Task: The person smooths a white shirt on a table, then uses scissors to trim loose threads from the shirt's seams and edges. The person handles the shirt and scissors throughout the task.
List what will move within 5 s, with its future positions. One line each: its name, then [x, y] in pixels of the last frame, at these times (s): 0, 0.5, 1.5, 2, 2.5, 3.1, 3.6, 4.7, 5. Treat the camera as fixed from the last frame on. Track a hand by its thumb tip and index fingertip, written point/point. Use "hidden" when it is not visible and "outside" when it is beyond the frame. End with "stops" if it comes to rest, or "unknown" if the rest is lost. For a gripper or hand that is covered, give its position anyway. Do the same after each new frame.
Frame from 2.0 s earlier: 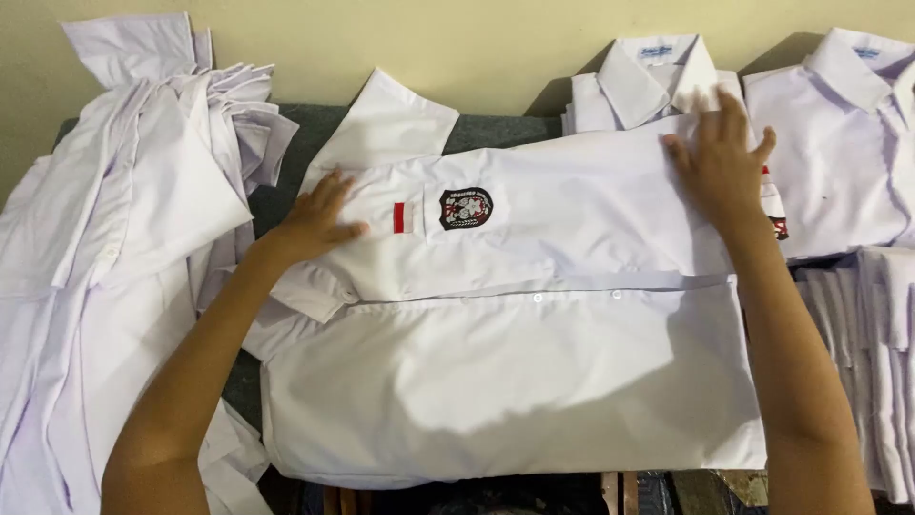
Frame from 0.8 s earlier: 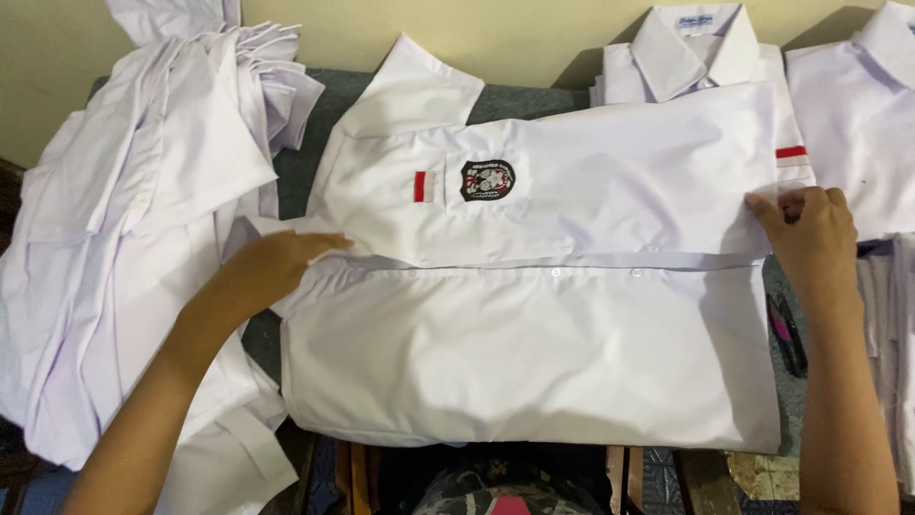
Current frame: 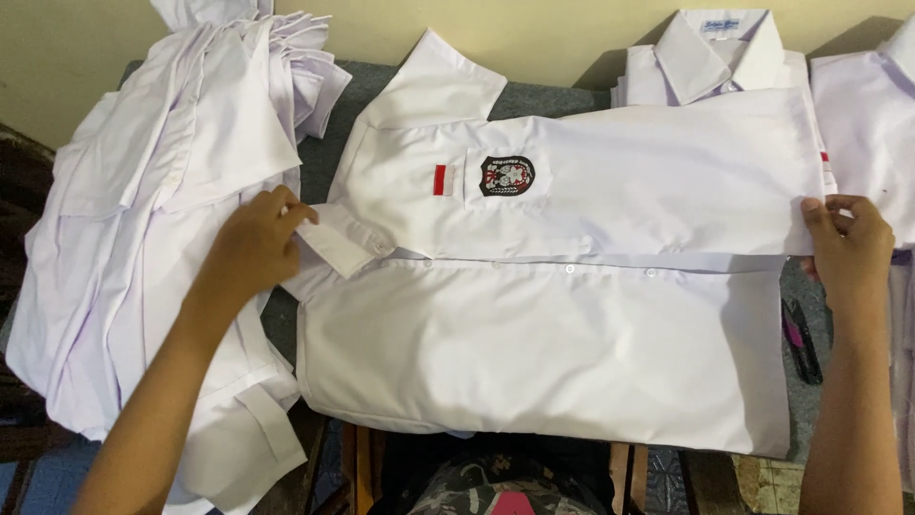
left hand: [282, 238]/[309, 218] [277, 248]/[328, 229] [410, 263]/[413, 228] [396, 270]/[416, 239] [386, 273]/[412, 244] [456, 162]/[453, 130] [459, 171]/[451, 135] [558, 129]/[549, 129] [554, 128]/[537, 142]
right hand: [810, 197]/[818, 210] [819, 201]/[813, 211] [793, 239]/[796, 245] [741, 279]/[787, 301] [759, 288]/[766, 290] [516, 205]/[513, 181] [589, 160]/[598, 126] [765, 110]/[771, 118] [769, 111]/[785, 117]

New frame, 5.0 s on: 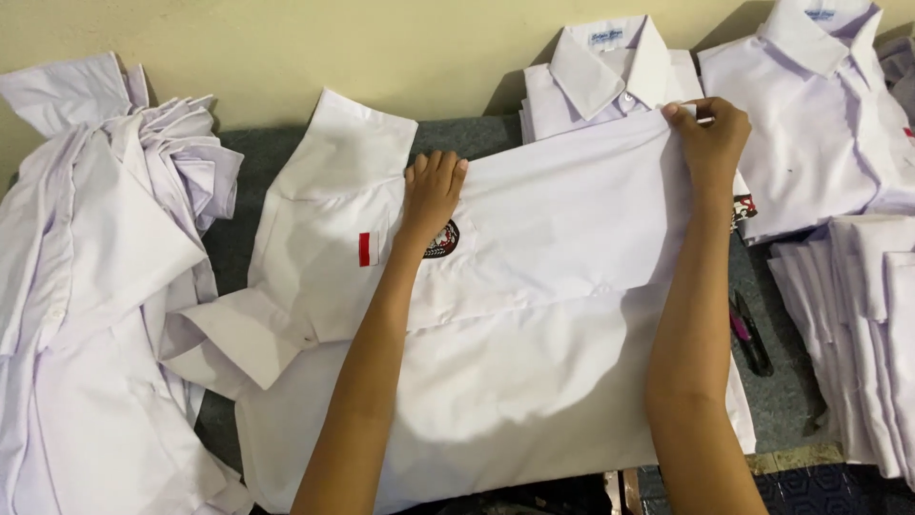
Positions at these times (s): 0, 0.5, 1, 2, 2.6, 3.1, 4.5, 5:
right hand: [669, 107]/[686, 110] [622, 162]/[622, 146] [596, 176]/[600, 164] [526, 251]/[508, 227] [657, 209]/[674, 173] [529, 200]/[532, 160] [598, 197]/[597, 168] [560, 246]/[561, 200]

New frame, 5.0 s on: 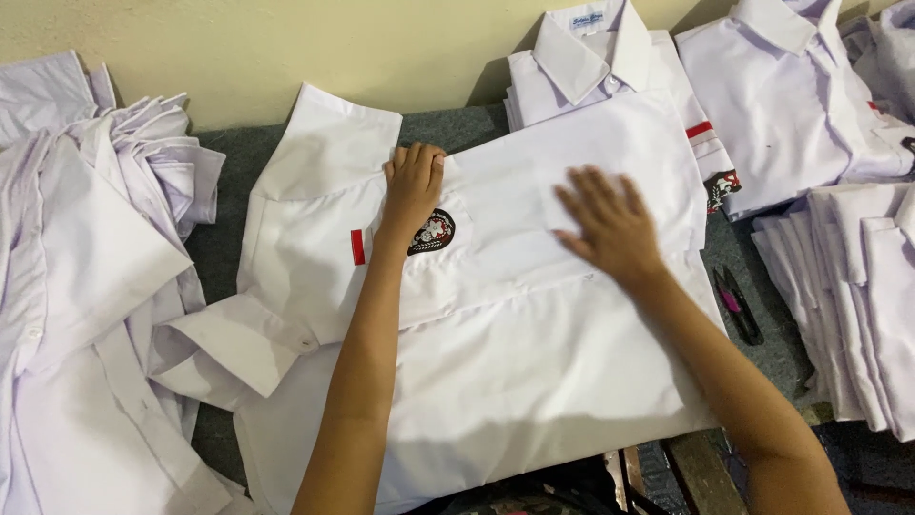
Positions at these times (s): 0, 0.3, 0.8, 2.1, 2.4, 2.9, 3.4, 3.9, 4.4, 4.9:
left hand: [440, 157]/[442, 163] [435, 154]/[442, 156] [389, 219]/[367, 190] [299, 209]/[266, 184] [292, 191]/[262, 172] [300, 201]/[267, 181] [301, 207]/[266, 185] [301, 206]/[267, 184] [292, 208]/[273, 182] [288, 212]/[292, 190]
right hand: [553, 234]/[552, 188] [646, 206]/[646, 161] [442, 234]/[425, 198] [413, 222]/[410, 191] [418, 220]/[407, 192] [342, 294]/[320, 268] [349, 308]/[340, 294] [349, 288]/[357, 282] [550, 208]/[557, 209] [767, 217]/[775, 236]

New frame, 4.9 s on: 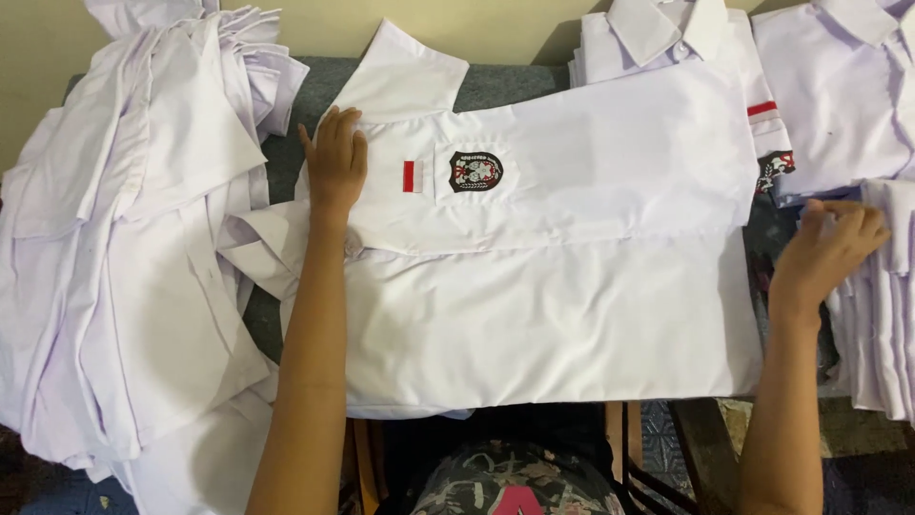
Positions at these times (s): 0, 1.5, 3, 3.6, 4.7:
left hand: [355, 135]/[360, 116] [468, 189]/[466, 150] stops
right hand: [819, 204]/[824, 221] [714, 167]/[746, 133] [552, 208]/[545, 171] [512, 166]/[510, 135] [671, 176]/[679, 176]

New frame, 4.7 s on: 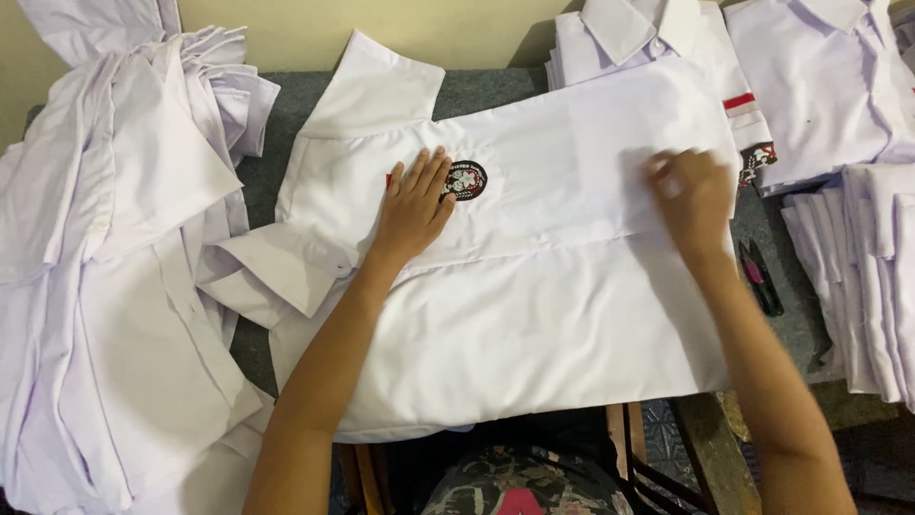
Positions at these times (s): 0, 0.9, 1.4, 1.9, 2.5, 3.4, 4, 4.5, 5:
left hand: [453, 198]/[450, 160] [451, 197]/[454, 162] [496, 325]/[507, 288] [473, 338]/[474, 293] [475, 342]/[483, 300] [497, 385]/[500, 377] [458, 338]/[459, 295] stops
right hand: [653, 168]/[661, 168] [663, 316]/[663, 274] [548, 346]/[533, 305] [503, 349]/[487, 307] [551, 379]/[573, 408] [511, 354]/[500, 305] [521, 408]/[504, 305] [530, 418]/[503, 307] [545, 444]/[503, 317]

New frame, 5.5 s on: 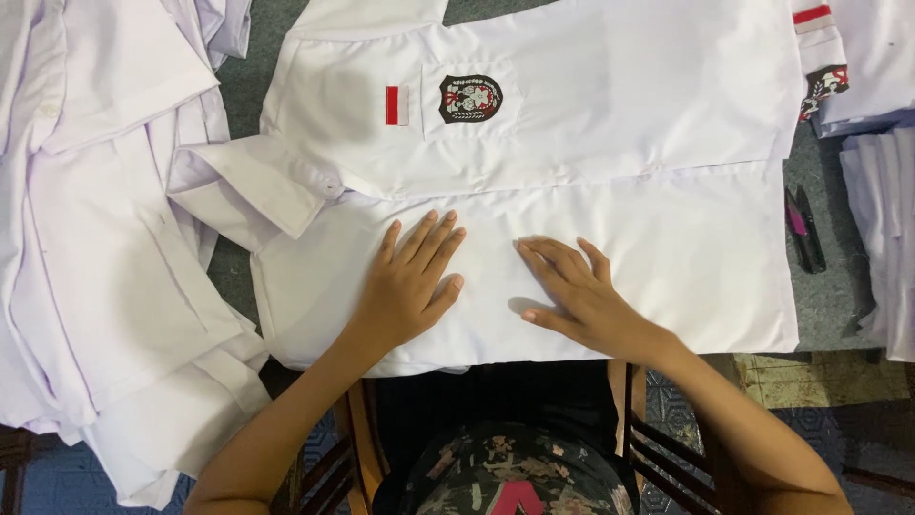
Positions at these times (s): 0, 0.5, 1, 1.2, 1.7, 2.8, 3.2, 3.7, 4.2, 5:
right hand: [521, 319]/[518, 248] [551, 266]/[537, 271] [511, 293]/[515, 284] [513, 285]/[519, 283] [653, 188]/[640, 228] [596, 206]/[603, 210] [570, 251]/[563, 235] [577, 241]/[556, 233] [593, 232]/[575, 256] [555, 272]/[550, 313]

